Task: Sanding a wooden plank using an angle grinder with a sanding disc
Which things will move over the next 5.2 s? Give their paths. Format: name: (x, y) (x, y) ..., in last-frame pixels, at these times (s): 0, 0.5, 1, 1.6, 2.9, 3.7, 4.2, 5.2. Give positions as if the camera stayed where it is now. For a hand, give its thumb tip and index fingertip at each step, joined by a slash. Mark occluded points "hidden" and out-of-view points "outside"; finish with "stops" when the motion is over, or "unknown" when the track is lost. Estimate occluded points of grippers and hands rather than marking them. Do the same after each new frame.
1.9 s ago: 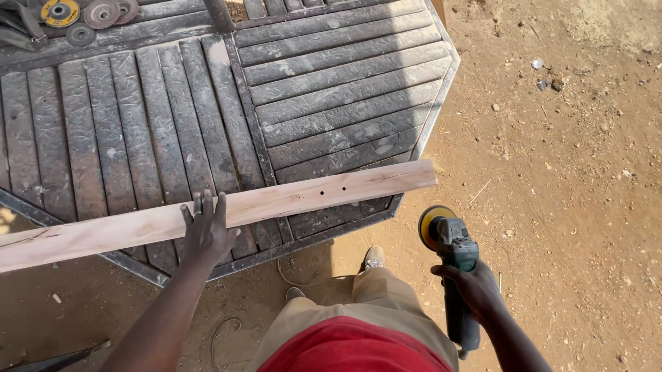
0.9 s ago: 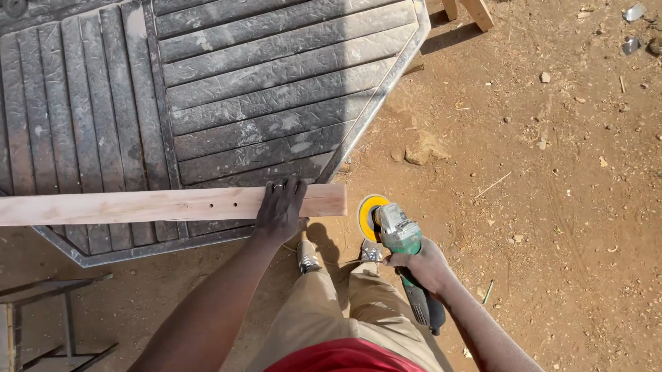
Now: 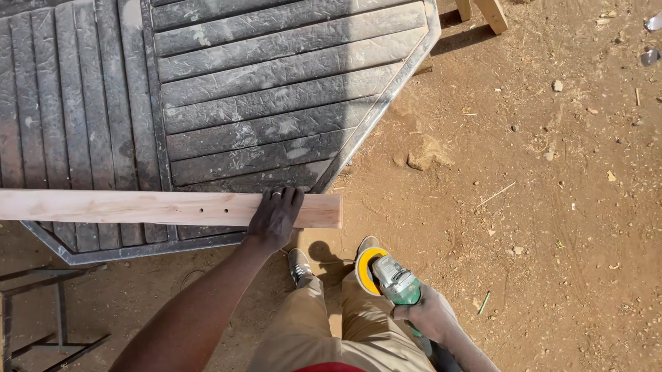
pale wooden plank: (160, 208) (154, 192) (156, 192) (168, 178) (176, 167) (170, 160) stops
green angle grinder with yellow disc: (407, 295) (415, 275) (377, 244) (399, 289) (391, 289) (389, 236) (376, 254) (382, 259)
left hand: (299, 230)/(301, 188) (298, 218)/(310, 190) (298, 219)/(301, 191) (296, 205)/(307, 169) (302, 195)/(306, 150) (295, 186)/(300, 155) (291, 184)/(297, 155) (291, 183)/(298, 150)
right hand: (395, 314)/(395, 293) (399, 295)/(407, 284) (360, 257)/(371, 253) (382, 302)/(389, 294) (374, 301)/(382, 294) (370, 240)/(378, 238) (360, 260)/(368, 259) (369, 276)/(376, 268)

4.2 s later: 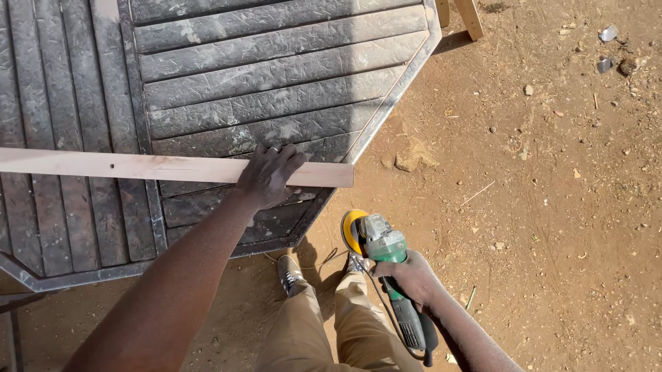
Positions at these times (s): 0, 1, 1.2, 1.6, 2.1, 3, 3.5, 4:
pale wooden plank: (165, 168) (165, 169) (159, 169) (126, 164) (133, 189) (115, 199) (121, 197) (133, 189)
green angle grinder with yellow disc: (390, 262) (398, 267) (411, 287) (408, 272) (426, 286) (384, 259) (383, 253) (390, 247)
left hand: (295, 193)/(301, 162) (294, 191)/(302, 157) (297, 191)/(304, 156) (300, 187)/(303, 154) (290, 216)/(291, 180) (263, 222)/(272, 186) (267, 221)/(273, 186) (271, 217)/(277, 179)
right hand: (375, 270)/(380, 267) (386, 286)/(391, 276) (396, 308)/(403, 299) (391, 294)/(398, 286) (405, 302)/(414, 294) (368, 278)/(371, 262) (367, 273)/(369, 258) (374, 259)/(385, 254)

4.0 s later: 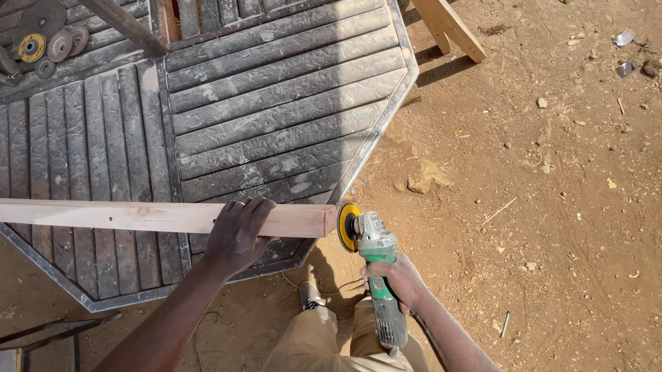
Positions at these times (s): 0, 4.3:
pale wooden plank: (160, 217) outside
left hand: (273, 237)/(274, 204) outside

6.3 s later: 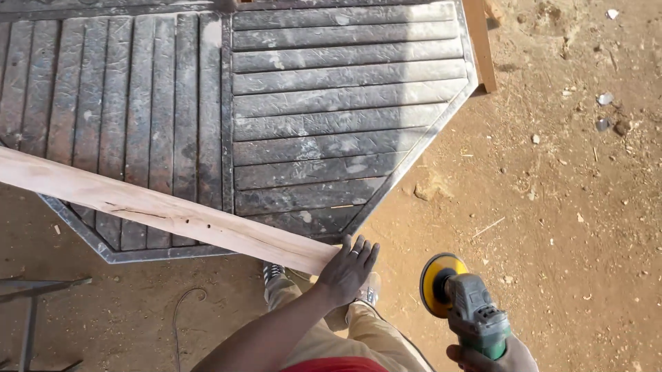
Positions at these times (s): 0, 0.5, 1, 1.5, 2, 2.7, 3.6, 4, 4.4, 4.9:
pale wooden plank: (171, 214) (207, 212) (201, 205) (217, 209) (226, 211) (226, 189) (239, 167) (237, 175) stops
green angle grinder with yellow disc: (474, 318) (489, 342) (422, 290) (400, 306) (427, 331) (412, 272) (421, 300) (418, 263) (402, 274) (418, 266)
left hand: (367, 282)/(377, 245) (367, 268)/(371, 235) (320, 259)/(333, 206) (316, 260)/(334, 208) (334, 244)/(350, 217) (344, 236)/(351, 211) (353, 231)/(362, 175) (355, 225)/(362, 189) stops
right hand: (450, 350)/(456, 339) (465, 363)/(465, 345) (408, 299)/(415, 295) (384, 321)/(391, 312) (411, 344)/(417, 338) (394, 274)/(400, 277) (399, 303)/(411, 308) (398, 256)/(408, 262) (386, 274)/(393, 276) (402, 262)/(408, 267)

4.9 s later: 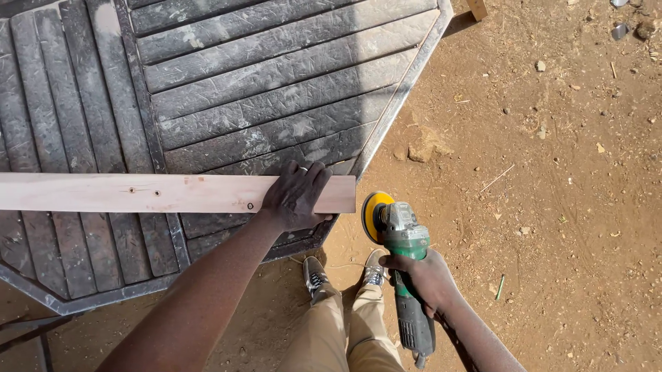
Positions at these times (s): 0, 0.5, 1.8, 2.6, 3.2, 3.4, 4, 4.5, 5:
pale wooden plank: (168, 193) (169, 193) (165, 166) (165, 167) (166, 167) (168, 168) (152, 197) (142, 215) (141, 210)
green angle grinder with yellow disc: (409, 258) (394, 272) (389, 227) (391, 240) (392, 232) (394, 278) (408, 293) (385, 292) (387, 277)
left hand: (327, 219)/(327, 178) (332, 214)/(329, 171) (324, 192)/(318, 161) (326, 192)/(323, 150) (323, 191)/(319, 159) (324, 191)/(323, 153) (316, 222)/(316, 196) (321, 247)/(314, 215) (314, 244)/(311, 214)
right hand: (388, 258)/(397, 260) (372, 279)/(384, 280) (364, 233)/(376, 236) (369, 245)/(381, 245) (367, 237)/(374, 238) (375, 287)/(383, 288) (389, 298)/(391, 294) (370, 308)/(375, 291) (372, 290)/(377, 280)

